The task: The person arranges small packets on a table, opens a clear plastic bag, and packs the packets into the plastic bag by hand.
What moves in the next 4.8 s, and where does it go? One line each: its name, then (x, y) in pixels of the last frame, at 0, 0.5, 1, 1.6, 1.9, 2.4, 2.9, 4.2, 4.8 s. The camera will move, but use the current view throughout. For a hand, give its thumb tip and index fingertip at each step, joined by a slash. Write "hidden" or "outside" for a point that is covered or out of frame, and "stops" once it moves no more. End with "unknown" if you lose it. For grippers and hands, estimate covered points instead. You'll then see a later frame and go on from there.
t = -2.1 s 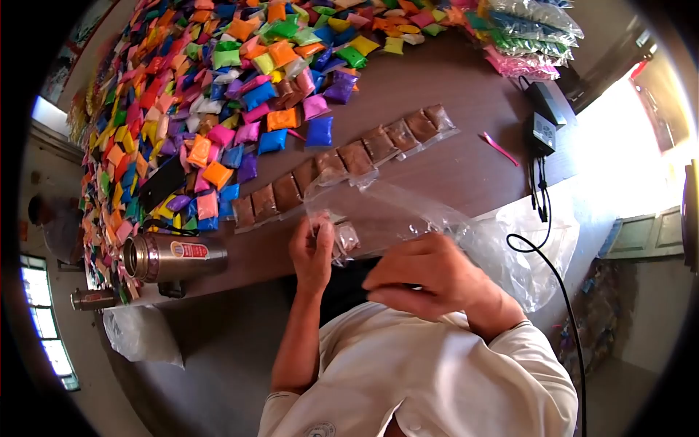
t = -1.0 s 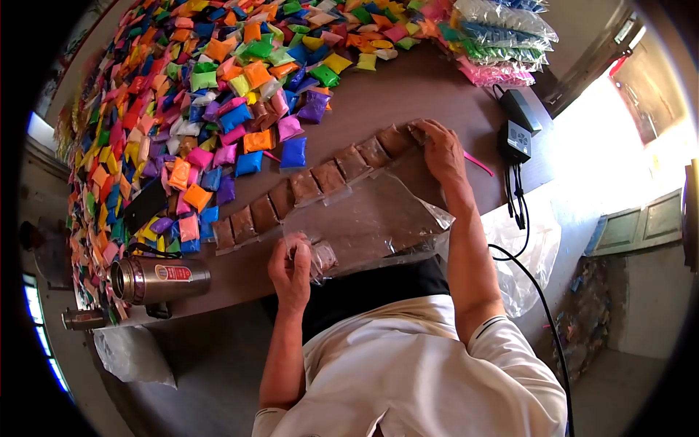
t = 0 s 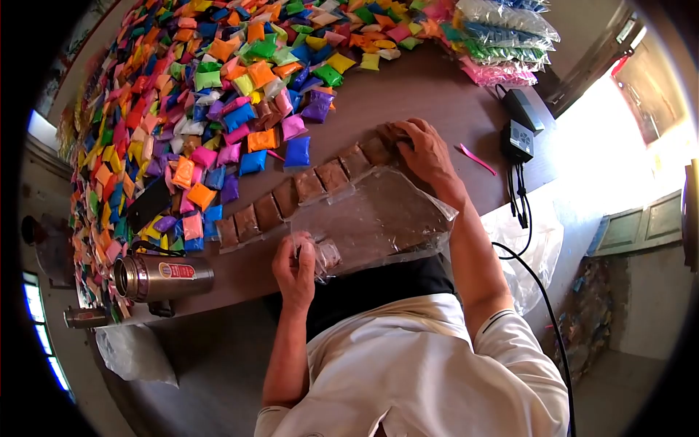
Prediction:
pair of brown packets: (391, 135) (424, 234) (334, 252) (332, 256) (343, 254) stops
pair of brown packets: (365, 156) (365, 156) (365, 156) (365, 156) (365, 156) (366, 155) (371, 153) (413, 118) (378, 227)
right hand: (405, 143)/(400, 123) (459, 239)/(456, 195) (341, 265)/(353, 240) (359, 269)/(359, 246) (422, 132)/(416, 122) (386, 173)/(379, 150) (392, 156)/(382, 132) (426, 122)/(417, 121) (383, 239)/(390, 228)

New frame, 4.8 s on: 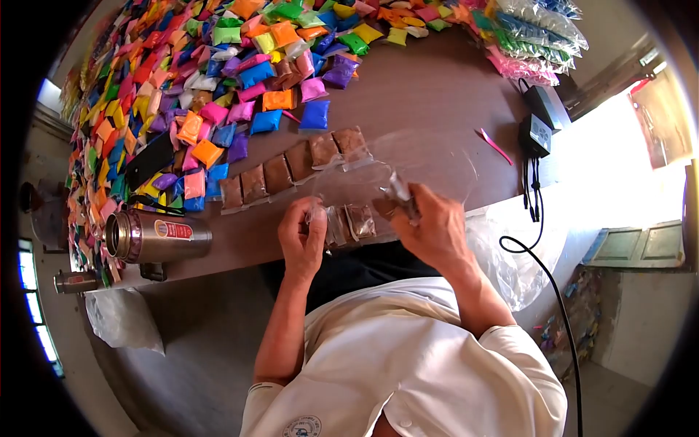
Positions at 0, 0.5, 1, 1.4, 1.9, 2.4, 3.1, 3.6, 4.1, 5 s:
clear plastic bag: (391, 188) (387, 191) (383, 196) (379, 194) (375, 198) (376, 190) (378, 180) (376, 188) (376, 181) (373, 196)
pair of brown packets: (398, 199) (386, 216) (383, 219) (380, 223) (379, 223) (377, 212) stops
pair of brown packets: (337, 147) (337, 147) (337, 147) (337, 147) (337, 147) (337, 147) (337, 147) (336, 145) (320, 148) (315, 155)
right hand: (402, 211)/(409, 201) (389, 251)/(392, 200) (387, 244)/(384, 202) (393, 241)/(382, 205) (415, 196)/(415, 173) (398, 152)/(400, 143) (354, 136)/(341, 118) (360, 136)/(351, 125) (328, 138)/(331, 138) (327, 173)/(332, 148)

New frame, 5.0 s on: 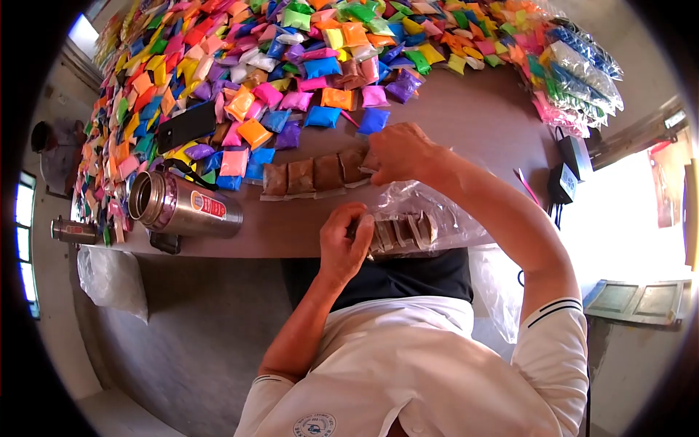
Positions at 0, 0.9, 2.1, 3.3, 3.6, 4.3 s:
pair of brown packets: (370, 162) (457, 212) (447, 225) (444, 229) stops
right hand: (379, 182)/(388, 159) (454, 225)/(458, 204) (453, 228)/(460, 219) (356, 150)/(351, 137) (367, 179)/(356, 161) (375, 181)/(371, 163)

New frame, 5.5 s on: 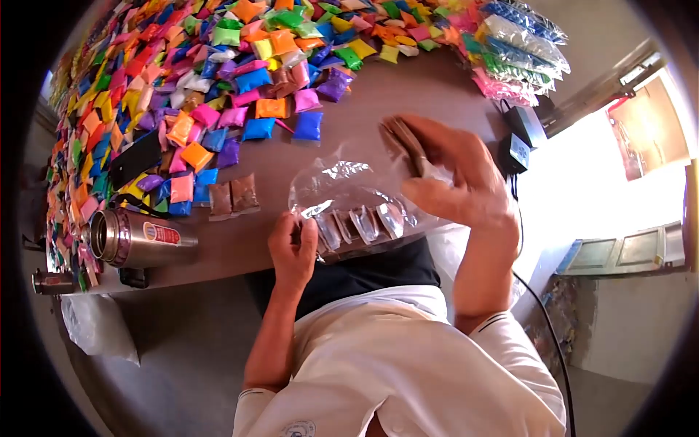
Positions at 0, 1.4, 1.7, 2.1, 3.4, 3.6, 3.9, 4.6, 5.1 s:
clear plastic bag: (355, 199) (358, 202) (410, 186) (373, 193) stops
pair of brown packets: (405, 145) (407, 213) hidden hidden hidden hidden hidden hidden hidden
pair of brown packets: (233, 197) (233, 197) (233, 197) (233, 197) (219, 227) (228, 231) (230, 239) hidden hidden
left hand: (310, 220)/(306, 226) (308, 221)/(308, 217) (312, 223)/(307, 224) (324, 232)/(308, 213) (328, 230)/(321, 214) (324, 226)/(310, 210) (321, 222)/(307, 212) (314, 219)/(304, 213) (315, 219)/(306, 213)
right hand: (402, 181)/(402, 154) (452, 189)/(439, 192) (286, 197)/(286, 181) (232, 213)/(225, 204) (226, 224)/(218, 214) (234, 230)/(227, 221) (236, 236)/(224, 227) (237, 248)/(231, 230) (247, 241)/(237, 226)

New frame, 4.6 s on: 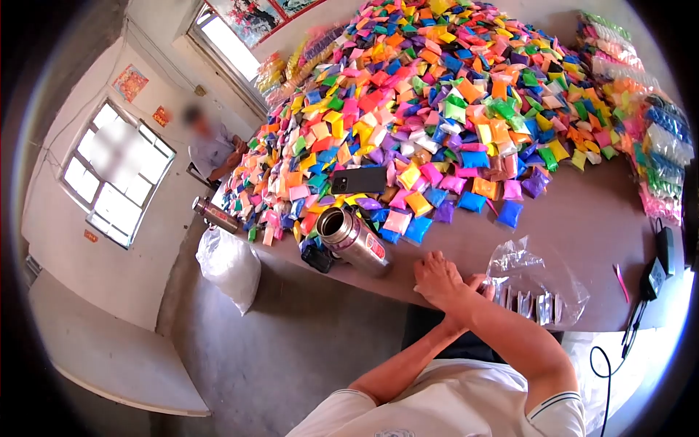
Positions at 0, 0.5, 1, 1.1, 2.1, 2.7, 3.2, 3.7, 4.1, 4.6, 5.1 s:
left hand: (490, 288)/(485, 280) (490, 288)/(486, 280) (486, 297)/(482, 282) (484, 296)/(482, 282) (495, 302)/(494, 279) stops
right hand: (422, 284)/(424, 269) (432, 283)/(429, 268) (435, 273)/(439, 264) (436, 272)/(440, 264) (447, 257)/(442, 244) (438, 285)/(440, 265) (430, 275)/(439, 252) (426, 272)/(441, 255) (435, 273)/(441, 261) (429, 274)/(441, 255) (429, 266)/(448, 253)

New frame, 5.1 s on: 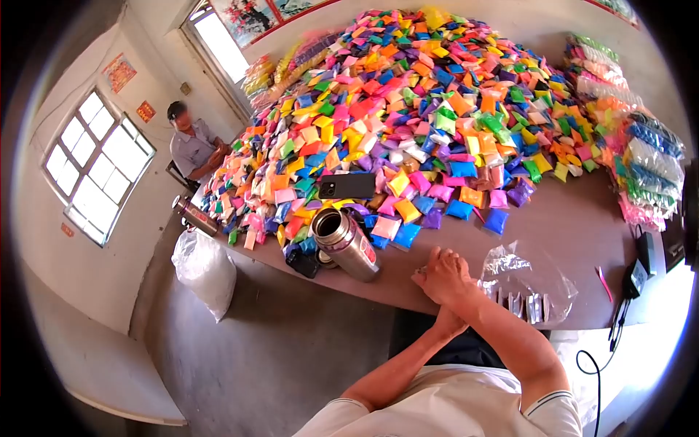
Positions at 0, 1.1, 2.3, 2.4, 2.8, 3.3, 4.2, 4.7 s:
pair of brown packets: hidden (529, 314) (558, 302) (560, 299) (564, 295) (565, 291) stops
right hand: (419, 270)/(437, 258) (522, 323)/(534, 283) (558, 303)/(565, 305) (561, 301)/(565, 305) (570, 293)/(568, 297) (575, 298)/(572, 304) (566, 298)/(570, 303) (569, 301)/(569, 297)

